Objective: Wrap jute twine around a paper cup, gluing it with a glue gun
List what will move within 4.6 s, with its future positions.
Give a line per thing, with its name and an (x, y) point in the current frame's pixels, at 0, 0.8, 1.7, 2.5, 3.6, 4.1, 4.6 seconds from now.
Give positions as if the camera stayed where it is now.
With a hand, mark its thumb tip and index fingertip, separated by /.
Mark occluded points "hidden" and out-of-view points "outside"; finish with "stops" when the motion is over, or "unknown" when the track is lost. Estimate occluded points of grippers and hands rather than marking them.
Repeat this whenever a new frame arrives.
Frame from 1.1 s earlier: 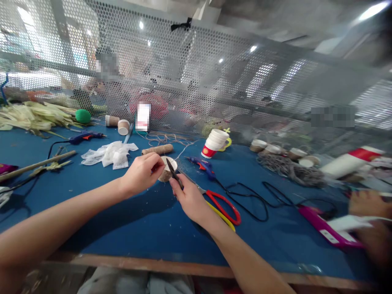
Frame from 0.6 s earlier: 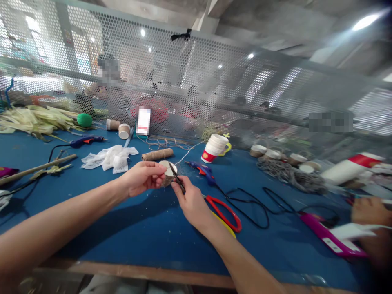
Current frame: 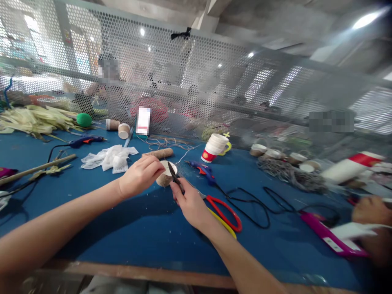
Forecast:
scissors with red and yellow handles: (206, 202) (206, 201) (220, 212) stops
thin strand of twine: (183, 156) (183, 155) (160, 142) (172, 156) (177, 177) stops
left hand: (163, 170)/(162, 172) (164, 171)/(160, 179) (151, 148)/(147, 155) (162, 160)/(160, 164) (177, 186)/(170, 191) (175, 186)/(168, 189) (171, 184)/(167, 189)
right hand: (171, 181)/(173, 191) (171, 183)/(170, 184) (181, 147)/(183, 150) (175, 150)/(175, 151) (174, 175)/(179, 178) (176, 171)/(178, 176) (183, 168)/(183, 173)

